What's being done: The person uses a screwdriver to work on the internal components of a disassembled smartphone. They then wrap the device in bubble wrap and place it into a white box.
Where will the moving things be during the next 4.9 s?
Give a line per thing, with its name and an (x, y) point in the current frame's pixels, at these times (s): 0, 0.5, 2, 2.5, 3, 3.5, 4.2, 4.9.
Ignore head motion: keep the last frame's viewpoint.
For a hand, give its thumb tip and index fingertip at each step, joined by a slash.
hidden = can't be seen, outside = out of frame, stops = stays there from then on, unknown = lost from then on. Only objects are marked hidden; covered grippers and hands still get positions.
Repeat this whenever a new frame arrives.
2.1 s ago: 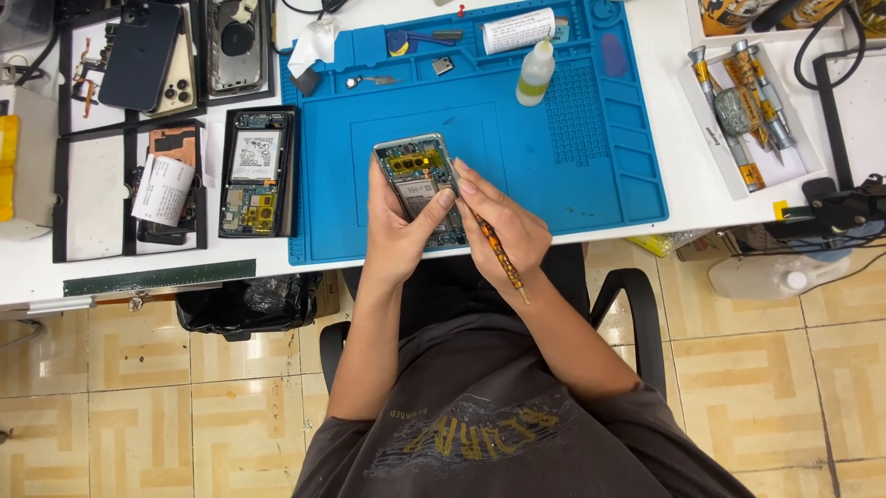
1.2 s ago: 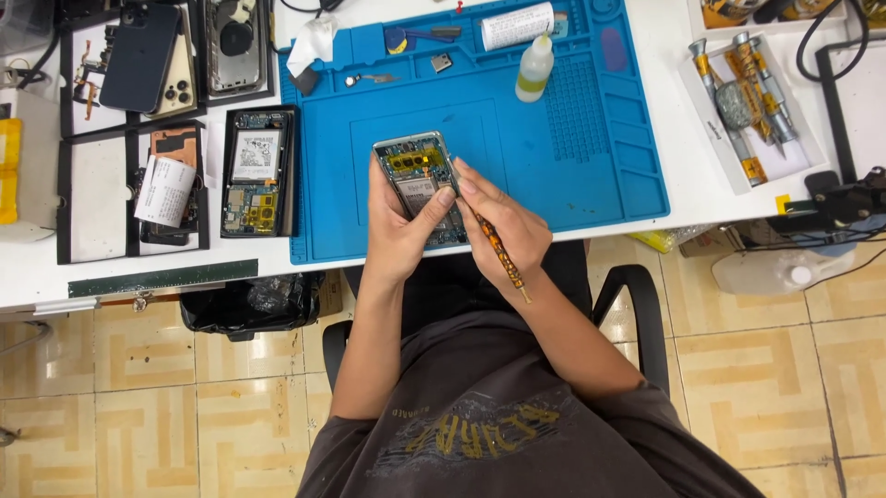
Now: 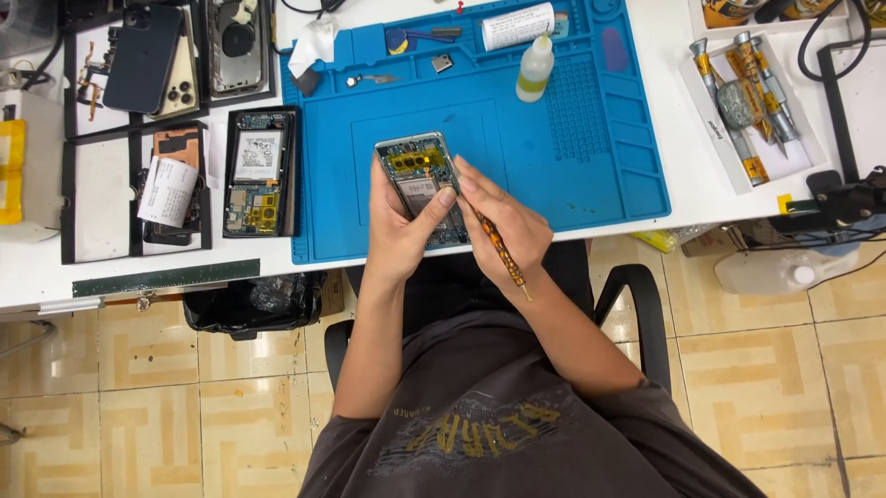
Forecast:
thin orange-taped precision tool: (496, 239) (494, 242) (491, 237) (551, 227) (502, 195) (506, 187) (837, 303) (612, 202)
right hand: (458, 196)/(456, 185) (458, 198)/(454, 189) (455, 195)/(453, 182) (540, 191)/(545, 152) (445, 164)/(448, 140) (471, 127)/(459, 138) (826, 260)/(728, 264) (568, 178)/(568, 166)

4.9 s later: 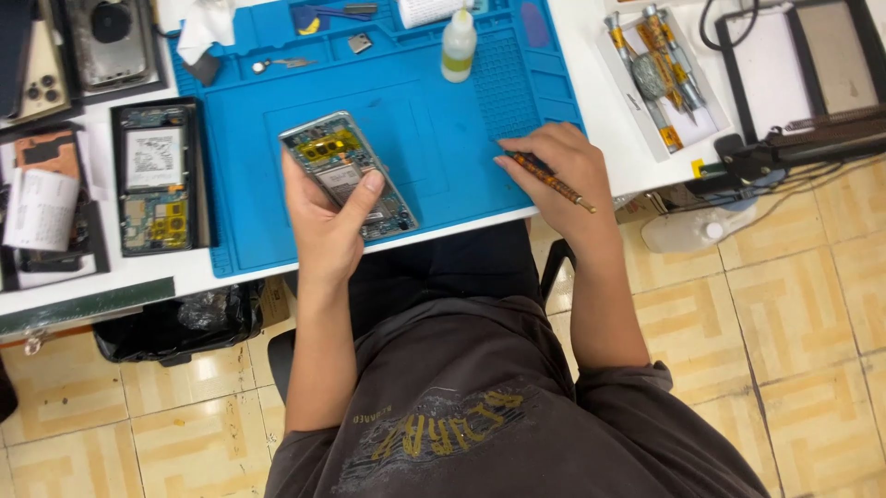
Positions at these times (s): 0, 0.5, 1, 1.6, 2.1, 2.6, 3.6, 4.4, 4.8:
thin orange-taped precision tool: (547, 177) (441, 215) (428, 220) (422, 225) (421, 225) (417, 218) (416, 216) (445, 207) (436, 190)
left hand: (379, 175)/(301, 114) (380, 180)/(296, 120) (376, 182)/(303, 123) (376, 182)/(306, 122) (375, 183)/(305, 124) (374, 181)/(302, 121) (375, 181)/(301, 119) (375, 187)/(298, 127) (374, 189)/(327, 132)
right hand: (502, 156)/(500, 144) (393, 184)/(392, 167) (378, 186)/(378, 173) (368, 188)/(367, 174) (367, 185)/(365, 173) (364, 178)/(362, 166) (363, 176)/(360, 162) (404, 167)/(399, 143) (379, 161)/(378, 138)

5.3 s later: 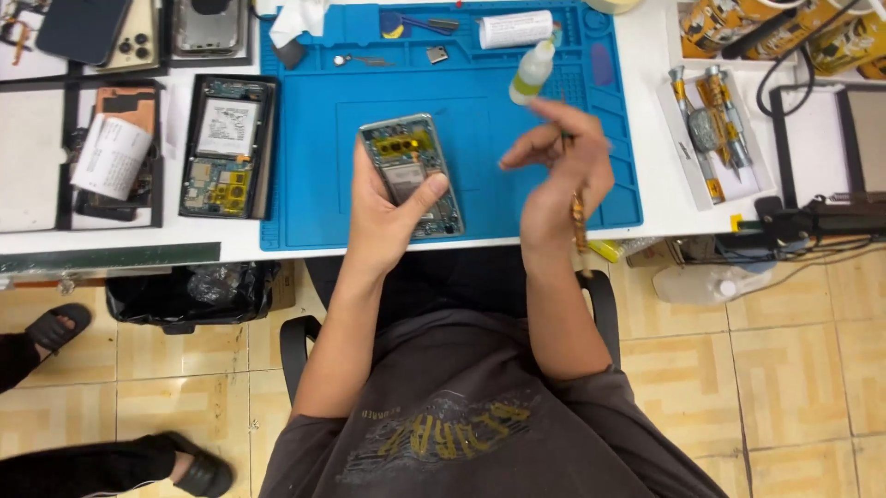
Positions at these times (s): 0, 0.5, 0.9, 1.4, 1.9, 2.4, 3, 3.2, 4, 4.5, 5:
thin orange-taped precision tool: (576, 198) (608, 209) (604, 199) (550, 208) (494, 219) (491, 222) (488, 223) (489, 226) (488, 222) stops
right hand: (584, 135)/(531, 108) (564, 179)/(574, 170) (566, 166)/(570, 168) (511, 187)/(518, 171) (453, 185)/(457, 169) (450, 187)/(454, 171) (447, 185)/(451, 171) (446, 190)/(453, 174) (446, 186)/(449, 171) (446, 183)/(450, 167) (446, 179)/(450, 163)

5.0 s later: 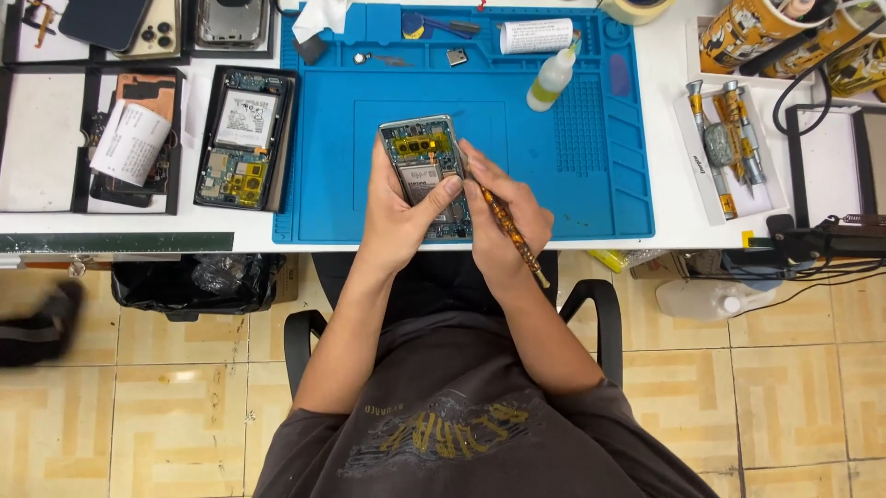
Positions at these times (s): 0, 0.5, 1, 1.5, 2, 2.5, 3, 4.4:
opened silver-framed smartphone: (426, 180) (426, 178) (429, 181) (429, 180) (427, 178) (430, 183) (426, 180) (407, 192)
thin orange-taped precision tool: (504, 220) (505, 216) (506, 218) (504, 213) (536, 218) (519, 193) (562, 203) hidden
left hand: (457, 181)/(399, 113) (455, 179)/(401, 112) (457, 181)/(404, 113) (460, 182)/(404, 114) (457, 182)/(400, 114) (458, 185)/(405, 112) (456, 183)/(400, 113) (422, 200)/(400, 136)
right hand: (465, 181)/(470, 165) (465, 179)/(470, 164) (465, 178)/(470, 161) (464, 173)/(469, 158) (519, 164)/(503, 137) (463, 144)/(479, 120) (572, 126)/(517, 135) (634, 182)/(638, 164)

